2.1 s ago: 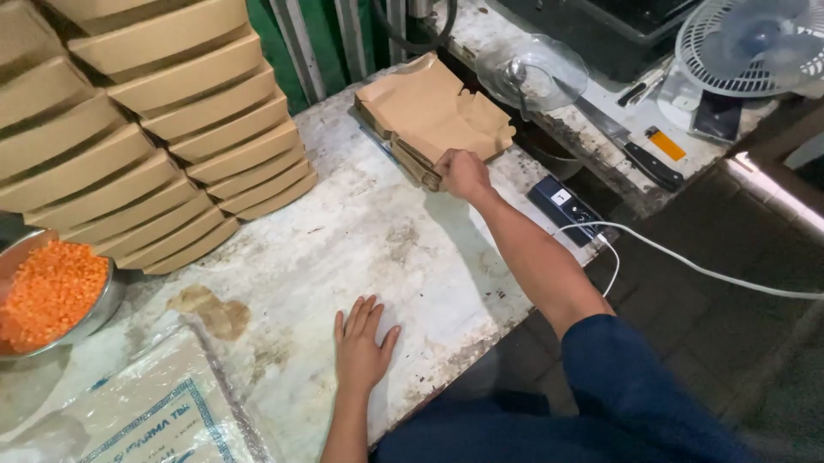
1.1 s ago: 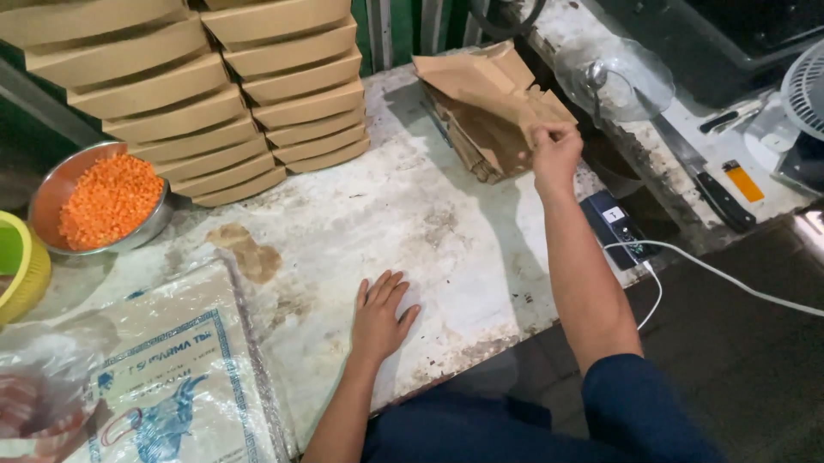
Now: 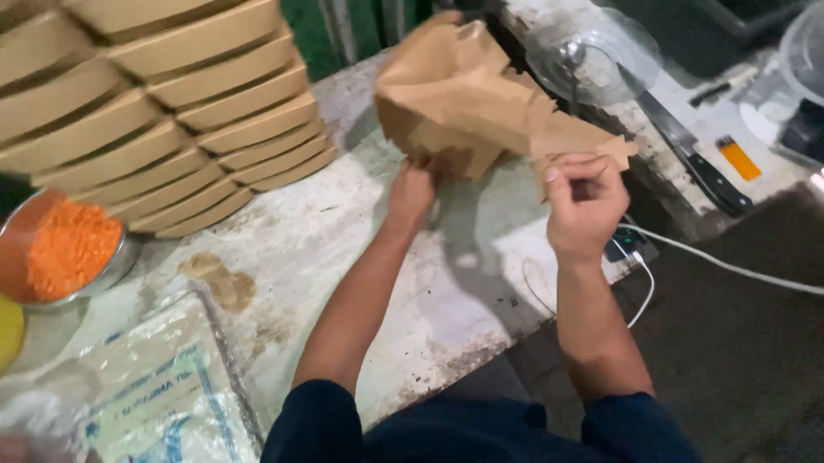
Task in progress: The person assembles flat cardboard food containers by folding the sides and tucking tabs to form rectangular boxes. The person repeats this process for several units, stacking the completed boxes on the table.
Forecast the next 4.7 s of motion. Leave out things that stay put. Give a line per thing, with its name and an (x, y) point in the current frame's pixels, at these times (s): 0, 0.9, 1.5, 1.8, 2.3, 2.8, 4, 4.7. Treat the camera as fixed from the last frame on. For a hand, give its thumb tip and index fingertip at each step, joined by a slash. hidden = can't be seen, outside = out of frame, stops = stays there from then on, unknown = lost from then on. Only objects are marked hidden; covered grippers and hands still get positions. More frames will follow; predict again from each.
brown cardboard food box: (502, 113) (390, 267) (377, 280) (366, 282) (366, 283) (345, 275) (366, 333) (366, 331)
left hand: (433, 175)/(432, 178) (272, 267)/(300, 257) (350, 334)/(339, 315) (390, 354)/(363, 325) (338, 383)/(319, 367) (391, 367)/(388, 358) (327, 382)/(335, 379) (330, 389)/(336, 386)
right hand: (545, 167)/(559, 176) (403, 415)/(389, 388) (441, 285)/(443, 261) (417, 339)/(416, 307) (471, 332)/(459, 309) (423, 347)/(417, 332) (382, 346)/(379, 344) (371, 357)/(366, 338)

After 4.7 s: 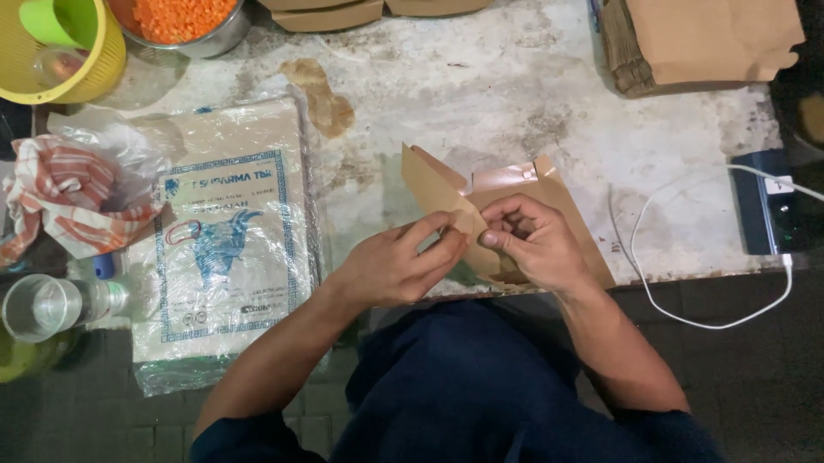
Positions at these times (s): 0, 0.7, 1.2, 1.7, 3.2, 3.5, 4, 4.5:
brown cardboard food box: (502, 206) (518, 182) (495, 176) (498, 172) (486, 200) (488, 196) (475, 198) (444, 182)
left hand: (456, 240)/(463, 240) (412, 205)/(396, 161) (440, 252)/(463, 214) (541, 251)/(546, 251) (527, 220)/(527, 224) (528, 220)/(525, 212) (531, 228)/(528, 216) (488, 195)/(486, 179)
right hand: (481, 236)/(483, 217) (507, 264)/(498, 273) (589, 234)/(572, 238) (591, 275)/(591, 267) (545, 231)/(538, 221) (549, 239)/(543, 220) (545, 227)/(557, 210) (519, 243)/(537, 209)

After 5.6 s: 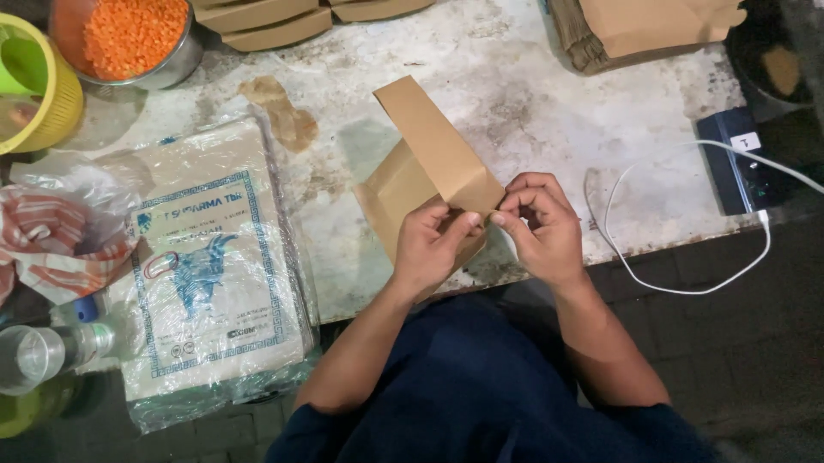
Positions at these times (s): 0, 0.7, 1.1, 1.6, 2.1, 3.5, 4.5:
brown cardboard food box: (431, 174) (406, 204) (473, 222) (500, 224) (541, 246) (520, 193) (516, 202)
left hand: (474, 219)/(477, 214) (469, 215)/(465, 218) (425, 210)/(426, 196) (435, 224)/(442, 184) (485, 291)/(504, 264) (475, 222)/(466, 217) (437, 215)/(430, 216)
right hand: (494, 210)/(505, 207) (489, 214)/(494, 189) (514, 212)/(522, 191) (545, 184)/(542, 210) (549, 192)/(561, 176) (496, 235)/(491, 227) (484, 253)/(470, 218)

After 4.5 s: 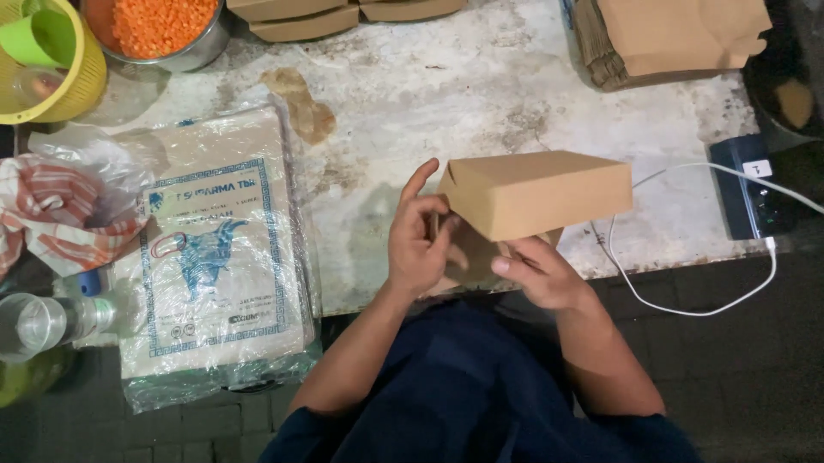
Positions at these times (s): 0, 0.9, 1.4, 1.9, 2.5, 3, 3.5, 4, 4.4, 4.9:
brown cardboard food box: (530, 206) (460, 223) (499, 159) (495, 151) (479, 156) (444, 171) (449, 170) (441, 171) (441, 171) (493, 142)
left hand: (450, 213)/(444, 214) (450, 197)/(434, 179) (434, 193)/(395, 159) (458, 249)/(464, 233) (478, 237)/(477, 235) (479, 234)/(484, 229) (483, 244)/(484, 230) (478, 239)/(486, 230) (478, 231)/(486, 224) (421, 202)/(411, 187)
right hand: (494, 254)/(483, 218) (523, 240)/(515, 235) (513, 231)/(515, 246) (489, 224)/(479, 225) (505, 238)/(508, 231) (500, 239)/(511, 232) (497, 243)/(506, 234) (488, 244)/(492, 241) (481, 243)/(493, 237) (555, 198)/(557, 184)

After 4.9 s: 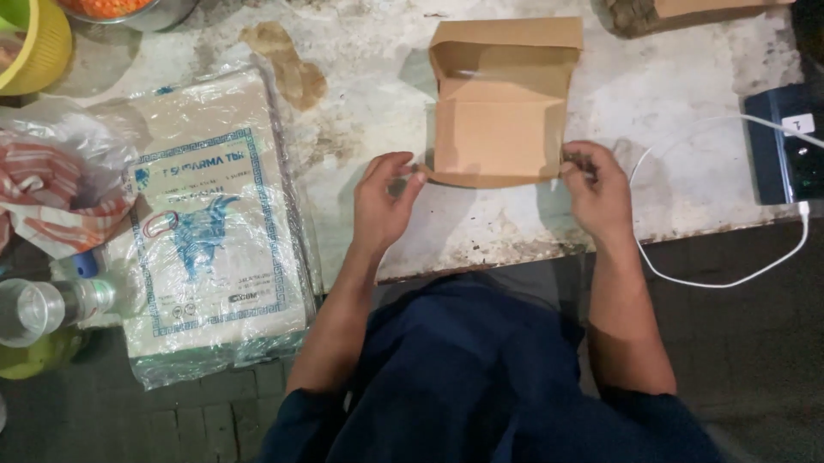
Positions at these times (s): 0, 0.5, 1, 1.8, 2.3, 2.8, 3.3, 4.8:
brown cardboard food box: (500, 103) (505, 99) (503, 101) (542, 103) (570, 138) (576, 156) (524, 136) (454, 131)
left hand: (422, 173)/(410, 156) (483, 191)/(493, 175) (478, 188)/(481, 190) (487, 195)/(468, 180) (476, 202)/(474, 176) (484, 204)/(492, 191) (459, 171)/(447, 170) (368, 148)/(386, 147)
right hand: (568, 163)/(570, 147) (495, 212)/(494, 210) (509, 204)/(514, 204) (508, 195)/(510, 187) (510, 204)/(515, 185) (510, 216)/(508, 193) (520, 214)/(522, 182) (536, 175)/(559, 128)

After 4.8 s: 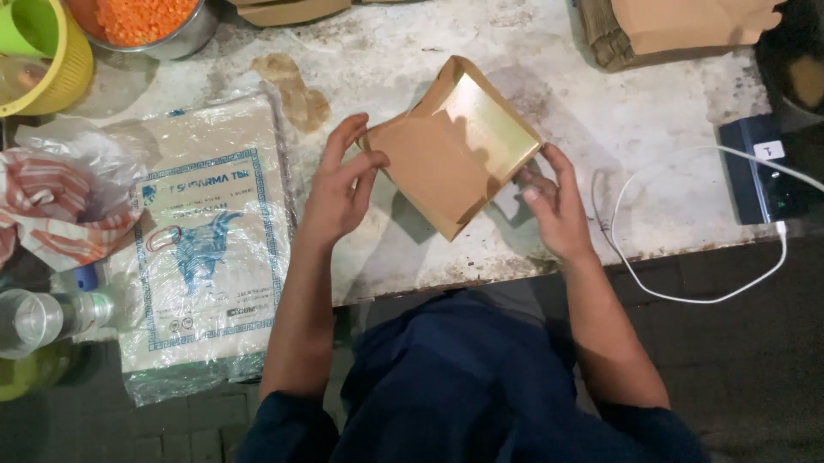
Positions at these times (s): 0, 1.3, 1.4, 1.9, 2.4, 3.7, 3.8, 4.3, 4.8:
brown cardboard food box: (451, 148) (437, 154) (443, 155) (448, 148) (445, 145) (453, 137) (451, 139) (462, 133) (477, 137)
left hand: (370, 161)/(386, 161) (393, 187)/(365, 123) (402, 191)/(376, 118) (424, 213)/(389, 129) (401, 220)/(377, 129) (464, 227)/(442, 137) (457, 219)/(447, 141) (456, 205)/(471, 162) (454, 196)/(474, 180)
right hand: (529, 191)/(550, 147) (485, 220)/(500, 192) (483, 220)/(499, 192) (498, 203)/(506, 185) (501, 199)/(510, 180) (468, 199)/(468, 191) (469, 201)/(465, 187) (471, 199)/(478, 179) (479, 223)/(500, 179)

